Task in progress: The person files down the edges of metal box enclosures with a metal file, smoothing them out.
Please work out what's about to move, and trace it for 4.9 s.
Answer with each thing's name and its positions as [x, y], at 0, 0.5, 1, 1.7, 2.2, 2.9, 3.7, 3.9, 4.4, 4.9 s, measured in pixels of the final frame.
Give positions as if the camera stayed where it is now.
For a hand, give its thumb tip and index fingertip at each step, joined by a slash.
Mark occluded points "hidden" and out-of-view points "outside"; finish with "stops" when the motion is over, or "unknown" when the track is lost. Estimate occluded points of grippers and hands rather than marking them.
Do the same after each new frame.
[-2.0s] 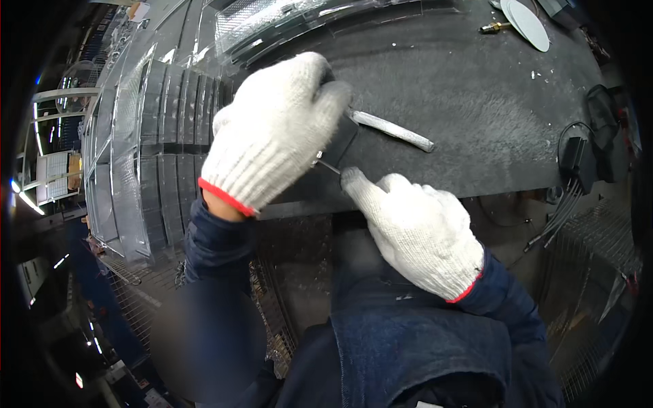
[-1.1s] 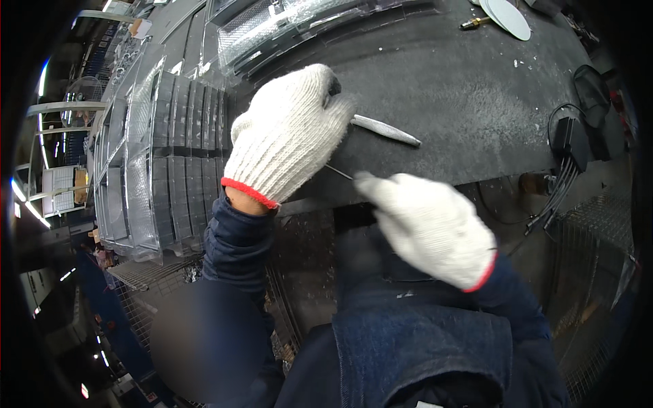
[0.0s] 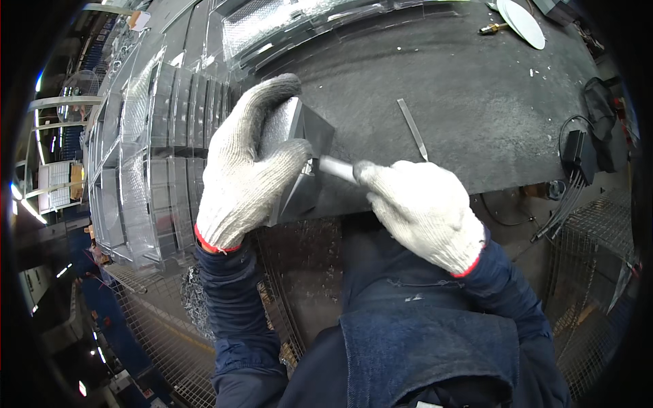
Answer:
square metal box enclosure with center hole: [298, 153] [300, 138] [303, 136] [304, 135] [308, 138] [314, 139] [301, 137] [300, 133] [304, 138] [300, 144]
white flat sanding stick: [339, 169] [329, 178] [334, 166] [327, 175] [337, 183] [349, 186] [339, 183] [323, 159] [335, 171] [324, 166]
left hand: [303, 147]/[290, 83] [305, 162]/[301, 87] [310, 161]/[310, 84] [313, 166]/[310, 84] [315, 168]/[316, 89] [321, 168]/[317, 90] [292, 186]/[237, 138] [294, 182]/[241, 134] [299, 186]/[245, 140] [296, 192]/[240, 154]
right hand: [380, 198]/[365, 169] [359, 207]/[353, 182] [339, 188]/[334, 172] [338, 186]/[351, 185] [353, 186]/[351, 175] [360, 188]/[354, 184] [344, 201]/[339, 171] [336, 168]/[341, 149] [351, 176]/[351, 164] [339, 177]/[341, 161]

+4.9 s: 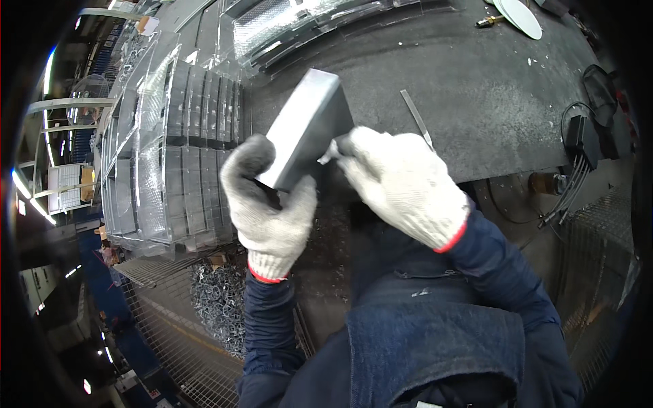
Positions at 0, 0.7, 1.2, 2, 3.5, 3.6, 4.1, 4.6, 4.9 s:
square metal box enclosure with center hole: [308, 133] [307, 148] [312, 157] [306, 158] [321, 156] [321, 157] [323, 140] [319, 152] [323, 153]
white flat sanding stick: [332, 152] [335, 165] [335, 170] [335, 177] [345, 170] [354, 180] [344, 154] [365, 185] [347, 168]
left hand: [305, 180]/[251, 142] [309, 193]/[261, 159] [347, 102]/[324, 73] [306, 200]/[262, 159] [327, 195]/[279, 156] [329, 196]/[279, 157] [329, 180]/[282, 133] [318, 194]/[274, 150] [327, 194]/[281, 152]
right hand: [346, 162]/[347, 147] [345, 169]/[352, 155] [347, 141]/[350, 130] [359, 198]/[358, 181] [365, 195]/[363, 176] [385, 210]/[381, 191] [367, 175]/[356, 157] [401, 215]/[393, 199] [366, 193]/[365, 175]

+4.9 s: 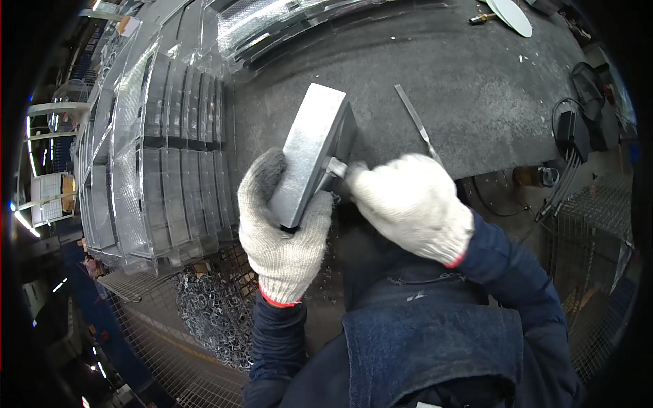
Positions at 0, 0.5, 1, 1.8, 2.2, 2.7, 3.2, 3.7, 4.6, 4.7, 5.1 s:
square metal box enclosure with center hole: [313, 153] [311, 159] [312, 149] [300, 111] [308, 117] [312, 105] [287, 130] [287, 138] [318, 130] [331, 140] [348, 148]
white flat sanding stick: [339, 168] [346, 173] [333, 164] [309, 161] [337, 151] [324, 149] [327, 140] [305, 146] [340, 142] [355, 165] [373, 184]
left hand: [318, 197]/[268, 153] [318, 201]/[264, 160] [318, 189]/[260, 148] [281, 145]/[248, 126] [283, 146]/[253, 134] [293, 126]/[266, 110] [281, 141]/[242, 114] [260, 157]/[228, 140] [309, 175]/[285, 148] [306, 170]/[283, 145] [313, 181]/[284, 157]
right hand: [359, 194]/[357, 175] [372, 192]/[369, 173] [354, 184]/[351, 167] [327, 154]/[328, 140] [350, 168]/[359, 157] [339, 165]/[340, 152] [354, 149]/[346, 138] [327, 157]/[329, 145] [352, 162]/[348, 150] [366, 192]/[360, 177] [390, 219]/[383, 201]

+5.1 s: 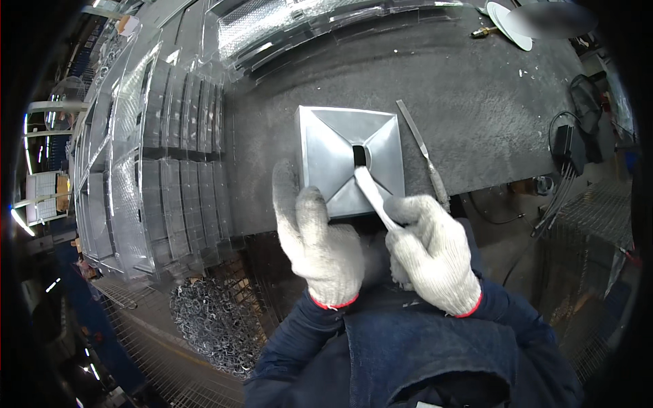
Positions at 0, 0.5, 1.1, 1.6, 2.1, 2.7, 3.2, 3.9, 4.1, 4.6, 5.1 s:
square metal box enclosure with center hole: [350, 161] [357, 161] [365, 152] [361, 148] [360, 150] [359, 149] [335, 163] [330, 186] stops
white flat sanding stick: [374, 199] [378, 167] [386, 162] [380, 145] [399, 169] [380, 164] [392, 174] [355, 187] [337, 177] [339, 178] [366, 181]
left hand: [315, 193]/[285, 168] [317, 182]/[336, 164] [326, 174]/[343, 155] [363, 206]/[337, 161] [360, 194]/[326, 156] [306, 140]/[311, 123] [270, 141]/[274, 126] [333, 113]/[338, 110] [336, 107]/[340, 105] stops
right hand: [391, 234]/[384, 215] [394, 197]/[388, 170] [406, 192]/[399, 168] [420, 186]/[404, 159] [426, 210]/[414, 183] [418, 189]/[405, 168] [420, 195]/[413, 171] [389, 206]/[375, 193] [375, 201]/[358, 183] [383, 191]/[366, 173] [408, 191]/[387, 175]

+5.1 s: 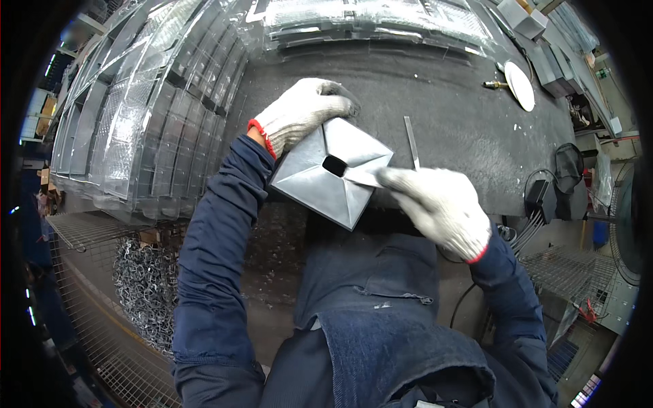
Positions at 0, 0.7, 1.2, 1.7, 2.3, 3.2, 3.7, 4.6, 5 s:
square metal box enclosure with center hole: [333, 171] [335, 161] [258, 75] outside [164, 17] [155, 21] stops
square metal box enclosure with center hole: hidden hidden outside outside outside outside outside outside [307, 119]
white flat sanding stick: [362, 177] [355, 174] [440, 165] [416, 180] [401, 186] [398, 182] [438, 156] [439, 179] [409, 183]
left hand: [349, 106]/[349, 107] [352, 99]/[354, 103] [402, 96]/[352, 65] unknown
right hand: [396, 196]/[383, 177] [380, 215]/[371, 186] [449, 200]/[448, 174] [428, 208]/[422, 181] [412, 214]/[411, 187] [412, 210]/[410, 182] [443, 182]/[446, 160] [441, 205]/[446, 181] [417, 218]/[426, 186]

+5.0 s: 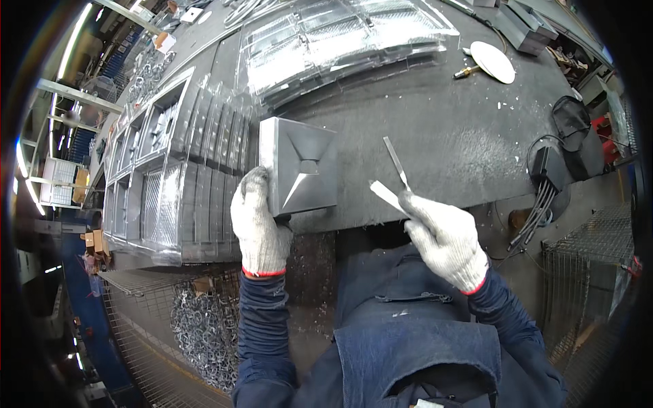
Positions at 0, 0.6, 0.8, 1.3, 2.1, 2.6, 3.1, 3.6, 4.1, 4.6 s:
square metal box enclosure with center hole: [300, 166] [315, 162] [321, 160] [311, 170] [317, 166] [316, 162] [326, 184] [323, 172] [347, 160] [354, 157]
thin flat metal file: [398, 166] [398, 166] [395, 160] [372, 213] [338, 199] [339, 189] [352, 193] [329, 198] [359, 172] [357, 168]
white flat sanding stick: [389, 198] [442, 136] stops
left hand: [254, 173]/[262, 166] [307, 173]/[295, 157] [317, 177]/[304, 153] [299, 180]/[289, 161] [314, 184]/[301, 163] [315, 183]/[301, 163] [327, 209]/[300, 190] [313, 149]/[296, 116] [354, 124]/[341, 90] [366, 124]/[361, 107]
right hand: [411, 226]/[406, 196] [410, 210]/[410, 175] [413, 213]/[406, 177] [405, 237]/[398, 221] [369, 229]/[360, 209] [369, 218]/[357, 198] [376, 215]/[368, 193] [365, 231]/[353, 205] [390, 202]/[376, 176] [388, 197]/[375, 171]

